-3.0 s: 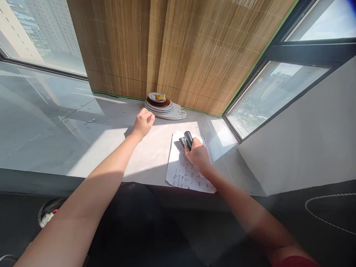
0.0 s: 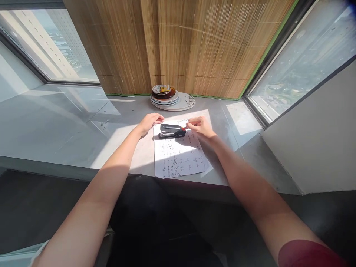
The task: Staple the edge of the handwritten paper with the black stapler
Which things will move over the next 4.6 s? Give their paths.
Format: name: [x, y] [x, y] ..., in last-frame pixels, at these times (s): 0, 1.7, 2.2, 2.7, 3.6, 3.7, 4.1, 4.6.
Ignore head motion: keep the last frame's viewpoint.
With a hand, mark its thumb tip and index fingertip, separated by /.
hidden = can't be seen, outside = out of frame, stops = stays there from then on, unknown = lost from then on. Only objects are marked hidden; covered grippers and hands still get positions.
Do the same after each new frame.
black stapler: [172, 131] [174, 119] [179, 129] [175, 136] [176, 135] [176, 135] [175, 135] [181, 127]
left hand: [161, 117]/[163, 120] [156, 108]/[162, 115] [157, 114]/[160, 111] [170, 120]/[166, 118] [152, 118]/[155, 112] [153, 118]/[155, 115] [154, 118]/[157, 116] [156, 106]/[159, 110]
right hand: [183, 125]/[195, 130] [177, 121]/[169, 121] [176, 133]/[176, 127] [170, 127]/[167, 121] [204, 122]/[200, 118] [203, 121]/[199, 118] [175, 135]/[171, 129] [180, 130]/[181, 127]

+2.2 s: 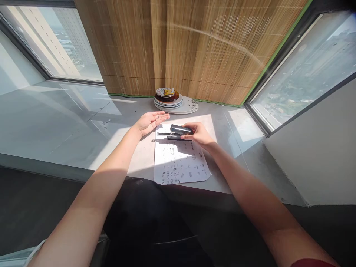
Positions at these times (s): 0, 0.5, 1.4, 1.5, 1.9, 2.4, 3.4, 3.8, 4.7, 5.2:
black stapler: [181, 132] [177, 139] [178, 138] [178, 138] [177, 138] [183, 131] [183, 129] [186, 126] [187, 128] [187, 129]
left hand: [161, 116]/[164, 113] [175, 123]/[170, 121] [155, 120]/[158, 114] [155, 120]/[158, 117] [157, 120]/[160, 118] [160, 109]/[163, 112] [171, 134]/[171, 131] [170, 133]/[168, 131] [171, 132]/[172, 129] [170, 124]/[172, 123]
right hand: [179, 137]/[180, 130] [175, 130]/[171, 124] [207, 126]/[203, 122] [206, 126]/[202, 123] [178, 138]/[175, 132] [184, 134]/[184, 130] [184, 134]/[183, 130] [184, 131]/[183, 126] [186, 132]/[185, 128] [187, 132]/[186, 128]

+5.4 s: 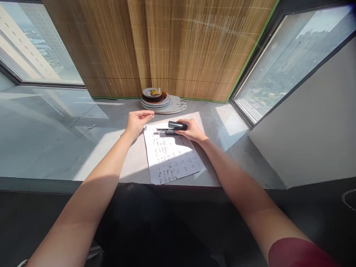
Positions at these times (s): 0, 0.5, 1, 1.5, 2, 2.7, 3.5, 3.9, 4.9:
black stapler: [176, 128] [176, 128] [176, 128] [176, 127] [171, 132] [167, 133] [168, 137] stops
handwritten white paper: [171, 155] [171, 155] [171, 155] [171, 155] [171, 155] [171, 155] [171, 155] [150, 156] [165, 155]
left hand: [157, 117]/[154, 116] [164, 131]/[163, 124] [164, 132]/[163, 128] [162, 133]/[161, 130] [163, 134]/[164, 130] [158, 128]/[161, 125] [140, 108]/[142, 112] [88, 107]/[96, 117] [160, 130]/[159, 130]
right hand: [177, 131]/[175, 127] [177, 131]/[176, 128] [177, 131]/[176, 128] [177, 131]/[176, 128] [169, 136]/[168, 130] [164, 138]/[160, 129] [193, 123]/[191, 121] [151, 128]/[149, 126] [173, 130]/[173, 129]

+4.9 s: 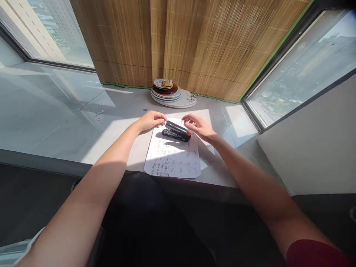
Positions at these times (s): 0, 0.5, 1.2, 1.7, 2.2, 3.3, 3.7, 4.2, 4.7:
black stapler: [177, 131] [177, 131] [177, 131] [181, 122] [180, 119] [177, 133] [177, 133] [177, 133] [185, 123]
left hand: [168, 122]/[167, 123] [166, 120]/[166, 121] [166, 116]/[166, 118] [161, 103]/[163, 109] [161, 103]/[167, 111] [163, 107]/[161, 107] [151, 112]/[150, 113] [159, 107]/[161, 107] [172, 118]/[169, 116]
right hand: [183, 124]/[182, 123] [194, 120]/[195, 130] [188, 121]/[193, 131] [184, 126]/[181, 123] [184, 125]/[179, 121] [192, 118]/[189, 115] [206, 118]/[203, 116] [177, 137]/[174, 128] [186, 127]/[185, 121]

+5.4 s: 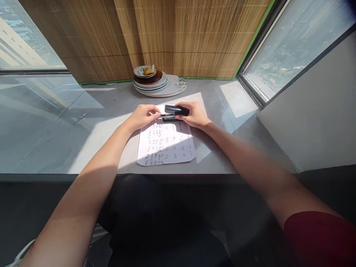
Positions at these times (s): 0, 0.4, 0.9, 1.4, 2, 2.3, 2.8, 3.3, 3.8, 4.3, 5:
black stapler: [176, 113] [176, 113] [177, 112] [175, 113] [192, 108] [190, 109] [177, 112] [172, 113] [169, 115] [169, 113] [132, 129]
handwritten white paper: [166, 138] [166, 138] [166, 138] [166, 138] [171, 148] [164, 148] [166, 153] stops
left hand: [163, 117]/[161, 116] [160, 118]/[161, 116] [158, 119]/[156, 117] [168, 116]/[167, 107] [171, 123]/[178, 118] [172, 127]/[183, 119] [176, 129]/[186, 123] [177, 130]/[184, 126] [177, 130]/[186, 123] [175, 129]/[184, 123] [133, 94]/[140, 100]
right hand: [176, 117]/[173, 110] [176, 117]/[173, 110] [175, 116]/[174, 109] [174, 116]/[174, 108] [194, 111]/[192, 105] [193, 113]/[190, 107] [184, 114]/[173, 105] [180, 114]/[172, 107] [180, 114]/[171, 109] [183, 115]/[172, 108] [163, 130]/[159, 117]

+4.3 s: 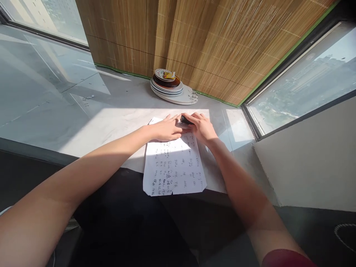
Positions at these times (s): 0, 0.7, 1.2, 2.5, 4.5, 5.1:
black stapler: [186, 121] [162, 127] [186, 143] [186, 143] [179, 132] [176, 132]
left hand: [181, 135]/[189, 132] [151, 91]/[154, 99] [146, 93]/[144, 96] [154, 116]/[155, 116] unknown
right hand: [190, 125]/[181, 116] [169, 133]/[169, 120] [201, 119]/[202, 120] [177, 117]/[178, 110] [179, 134]/[173, 133] [174, 134]/[178, 130]

